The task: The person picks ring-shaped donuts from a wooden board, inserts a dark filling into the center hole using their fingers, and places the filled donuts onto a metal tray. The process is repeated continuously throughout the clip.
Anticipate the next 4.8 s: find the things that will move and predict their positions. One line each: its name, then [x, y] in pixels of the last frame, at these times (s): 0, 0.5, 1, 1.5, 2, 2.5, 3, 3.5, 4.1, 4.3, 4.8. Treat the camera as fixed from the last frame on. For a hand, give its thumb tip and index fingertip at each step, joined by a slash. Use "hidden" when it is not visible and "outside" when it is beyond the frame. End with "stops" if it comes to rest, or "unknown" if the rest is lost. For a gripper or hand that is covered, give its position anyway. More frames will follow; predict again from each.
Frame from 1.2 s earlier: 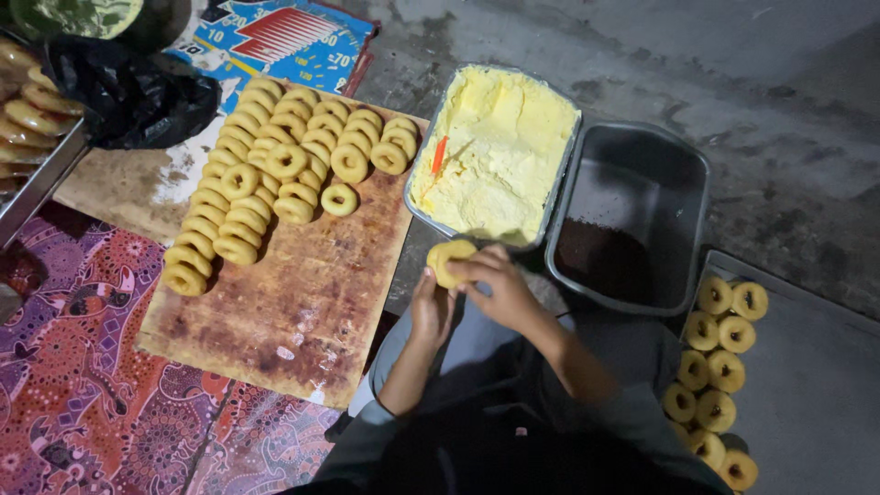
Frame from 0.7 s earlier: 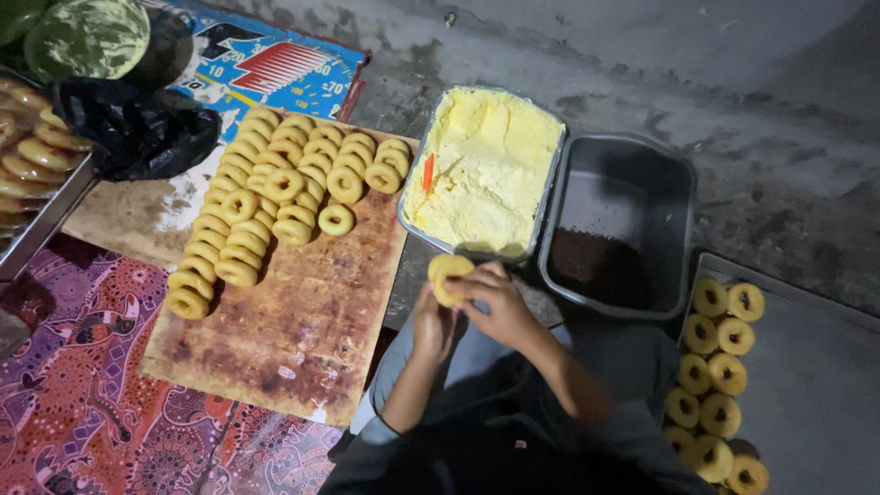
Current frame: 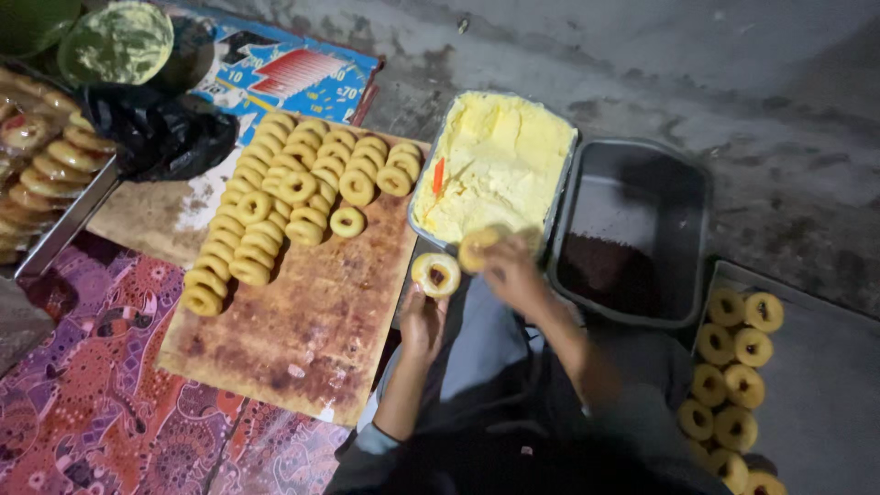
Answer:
ring donut with cream and sprinkles: [436, 275] [444, 282] [483, 285] [581, 276] [588, 268] [594, 277] [763, 420] [745, 452] hidden hidden hidden
golden ring donut: [480, 249] [462, 269] [502, 289] [623, 280] [640, 271] [606, 267] [768, 418] [747, 447] hidden hidden hidden
golden ring donut: [348, 221] [348, 221] [348, 221] [348, 221] [348, 221] [348, 221] [348, 221] [348, 221] [348, 221] [348, 221] [332, 174]
left hand: [417, 284]/[432, 269] [431, 292]/[445, 277] [471, 292]/[485, 283] [580, 281]/[572, 277] [567, 261]/[582, 262] [576, 269]/[589, 269] [464, 291]/[472, 286] [491, 301]/[501, 297] [389, 229]/[396, 230] [337, 194]/[321, 196] [361, 176]/[339, 176]
right hand: [483, 268]/[474, 252] [471, 288]/[461, 269] [510, 306]/[506, 288] [630, 287]/[630, 276] [640, 285]/[648, 267] [628, 282]/[627, 271] [787, 430]/[783, 423] [757, 447]/[757, 442] [623, 354]/[637, 344] [611, 337]/[618, 331] [601, 328]/[622, 319]

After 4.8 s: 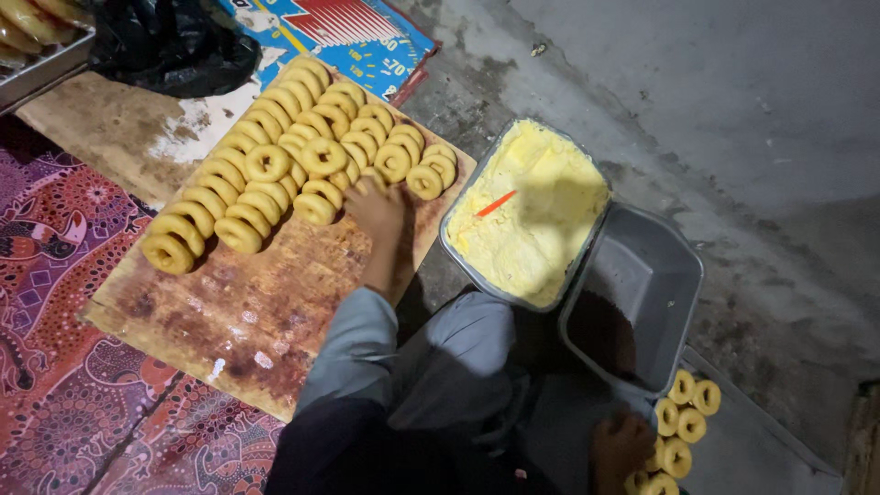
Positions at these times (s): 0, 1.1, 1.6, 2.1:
golden ring donut: [370, 180] [477, 340] [469, 312] [469, 317]
golden ring donut: hidden [508, 321] [480, 309] [479, 313]
left hand: [394, 186]/[368, 179] [460, 326]/[476, 317] [444, 297]/[470, 290] [446, 302]/[468, 295]
right hand: [604, 409]/[627, 406] [504, 337]/[512, 319] [491, 330]/[486, 317] [491, 330]/[487, 316]

